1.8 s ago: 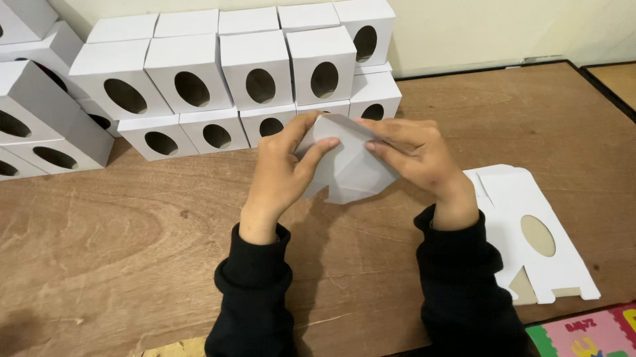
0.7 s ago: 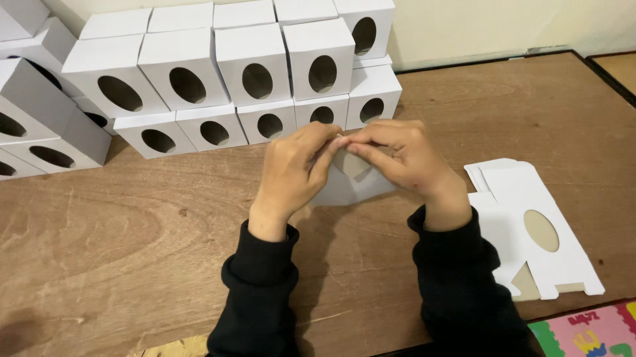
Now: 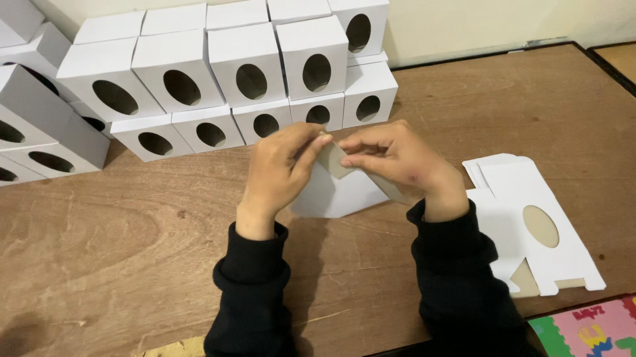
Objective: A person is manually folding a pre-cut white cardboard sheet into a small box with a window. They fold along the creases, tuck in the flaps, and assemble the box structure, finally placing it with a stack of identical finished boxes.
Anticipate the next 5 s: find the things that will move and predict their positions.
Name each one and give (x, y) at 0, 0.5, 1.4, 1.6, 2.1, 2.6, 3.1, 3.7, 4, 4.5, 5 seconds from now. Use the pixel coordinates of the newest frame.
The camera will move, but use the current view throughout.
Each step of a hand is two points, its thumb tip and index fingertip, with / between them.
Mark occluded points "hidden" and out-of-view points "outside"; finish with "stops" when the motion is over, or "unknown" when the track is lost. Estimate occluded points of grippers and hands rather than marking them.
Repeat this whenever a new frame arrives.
white cardboard box blank with oval window: (340, 180) (325, 148) (359, 191) (365, 201) (297, 71) (295, 74) (287, 66) (334, 80) (334, 83) (344, 81) (345, 80)
left hand: (329, 134)/(330, 134) (257, 103)/(267, 104) (310, 191)/(314, 173) (341, 211)/(365, 159) (295, 116)/(249, 78) (290, 111)/(237, 80) (304, 113)/(244, 75) (324, 124)/(280, 76) (336, 122)/(286, 75) (351, 131)/(295, 80) (348, 126)/(294, 77)
right hand: (340, 161)/(335, 152) (406, 105)/(395, 88) (391, 170)/(409, 170) (378, 178)/(380, 157) (378, 115)/(402, 79) (385, 104)/(386, 68) (331, 147)/(320, 106) (389, 95)/(360, 138) (382, 98)/(380, 137) (386, 93)/(378, 137) (395, 97)/(373, 135)

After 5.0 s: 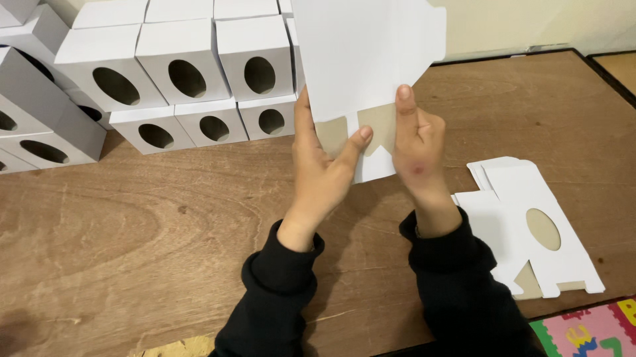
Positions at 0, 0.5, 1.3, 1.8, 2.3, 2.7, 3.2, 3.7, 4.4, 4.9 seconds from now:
white cardboard box blank with oval window: (363, 79) (374, 87) (345, 94) (343, 105) (394, 126) (398, 143) (376, 149) (371, 147) (343, 130) (337, 133)
left hand: (366, 127)/(312, 75) (390, 140)/(349, 96) (363, 126)/(299, 76) (334, 107)/(321, 91) (387, 137)/(368, 136) (394, 147)/(377, 151) (383, 128)/(369, 137) (373, 125)/(361, 136) (343, 105)/(331, 115) (332, 103)/(317, 103)
right hand: (411, 98)/(385, 137) (391, 99)/(390, 103) (382, 116)/(396, 63) (361, 140)/(359, 99) (482, 88)/(436, 111) (475, 86)/(444, 112) (442, 85)/(407, 120) (441, 83)/(401, 122) (403, 89)/(377, 130) (392, 94)/(381, 87)

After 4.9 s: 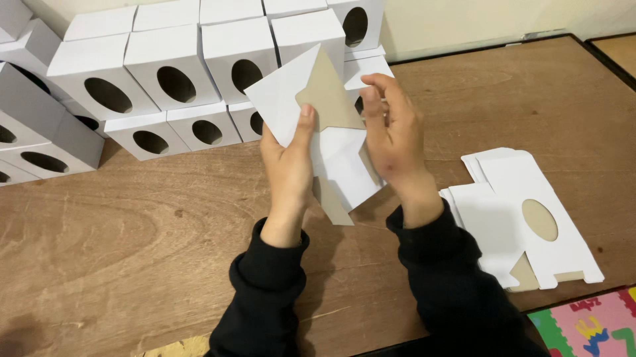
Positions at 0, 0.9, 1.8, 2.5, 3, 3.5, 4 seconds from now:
white cardboard box blank with oval window: (320, 131) (331, 116) (417, 142) (405, 182) (345, 143) (356, 173) (347, 192)
left hand: (310, 102)/(299, 102) (355, 167)/(282, 66) (367, 238)/(351, 138) (378, 141)/(379, 145) (339, 129)/(293, 129) (334, 122)/(332, 125) (339, 131)/(342, 131)
right hand: (371, 90)/(363, 83) (363, 182)/(374, 65) (521, 108)/(504, 37) (485, 149)/(447, 54) (403, 88)/(381, 93) (358, 109)/(393, 140) (342, 128)/(360, 147)

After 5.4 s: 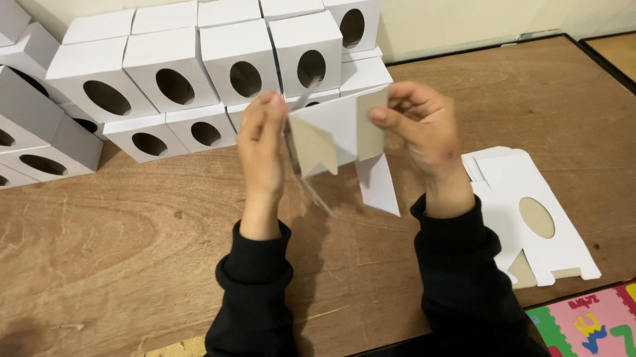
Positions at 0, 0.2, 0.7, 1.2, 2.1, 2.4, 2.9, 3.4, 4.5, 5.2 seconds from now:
white cardboard box blank with oval window: (340, 141) (354, 138) (352, 164) (351, 173) (307, 139) (333, 95) (335, 114) (338, 102) (350, 125) (325, 153)
left hand: (279, 97)/(290, 104) (282, 108)/(314, 102) (317, 121)/(324, 112) (306, 120)/(316, 115) (221, 106)/(241, 134) (301, 114)/(288, 92) (337, 145)/(315, 114) (342, 153)/(321, 119) (334, 129)/(313, 104) (302, 118)/(281, 108)
right hand: (371, 112)/(376, 93) (390, 98)/(418, 94) (391, 92)/(391, 90) (383, 91)/(376, 132) (340, 157)/(341, 112) (366, 118)/(400, 40) (358, 126)/(380, 58) (349, 139)/(375, 79) (370, 117)/(375, 107) (372, 95)/(367, 137)

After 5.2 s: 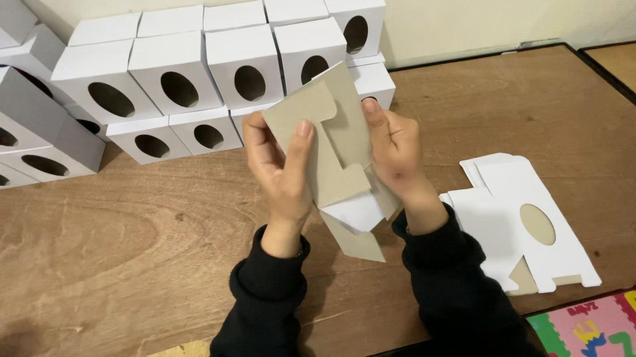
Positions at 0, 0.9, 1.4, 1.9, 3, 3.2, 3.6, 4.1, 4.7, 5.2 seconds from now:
white cardboard box blank with oval window: (328, 159) (326, 165) (345, 177) (352, 155) (347, 184) (337, 186) (335, 160) (337, 156) (341, 134) (347, 139)
left hand: (306, 124)/(285, 113) (301, 127)/(281, 93) (300, 140)/(302, 105) (309, 146)/(317, 129) (328, 188)/(357, 171) (337, 183)/(352, 144) (334, 159)/(353, 152) (321, 135)/(318, 151) (302, 131)/(305, 107) (317, 146)/(317, 118)
right hand: (375, 102)/(369, 143) (333, 163)/(336, 145) (382, 157)/(380, 136) (382, 120)/(374, 115) (369, 147)/(363, 122) (369, 173)/(363, 128) (364, 144)/(364, 144) (357, 126)/(359, 140) (364, 115)/(418, 70) (373, 113)/(370, 107)

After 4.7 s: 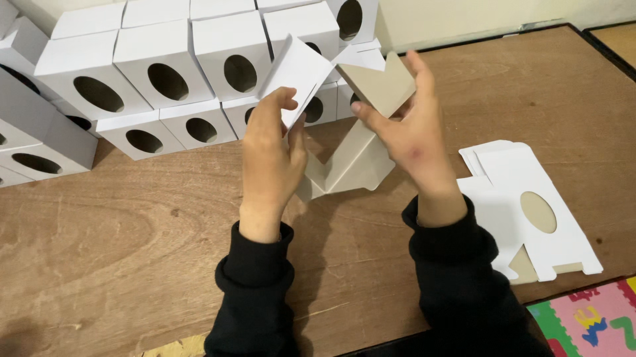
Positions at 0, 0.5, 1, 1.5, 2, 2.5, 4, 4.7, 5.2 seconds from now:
white cardboard box blank with oval window: (333, 124) (339, 129) (348, 139) (339, 161) (344, 168) (329, 155) (345, 131) (352, 134) (333, 155)
left hand: (293, 122)/(294, 96) (308, 137)/(308, 108) (309, 141)/(321, 114) (315, 156)/(317, 121) (311, 135)/(325, 139) (299, 125)/(310, 134) (294, 119)/(306, 104) (310, 106)/(320, 119) (300, 124)/(315, 136)
right hand: (356, 104)/(412, 54) (365, 101)/(362, 94) (391, 84)/(395, 53) (354, 133)/(356, 121) (336, 132)/(337, 132) (343, 123)/(341, 122) (401, 86)/(387, 79) (368, 108)/(367, 111) (331, 116)/(340, 133)

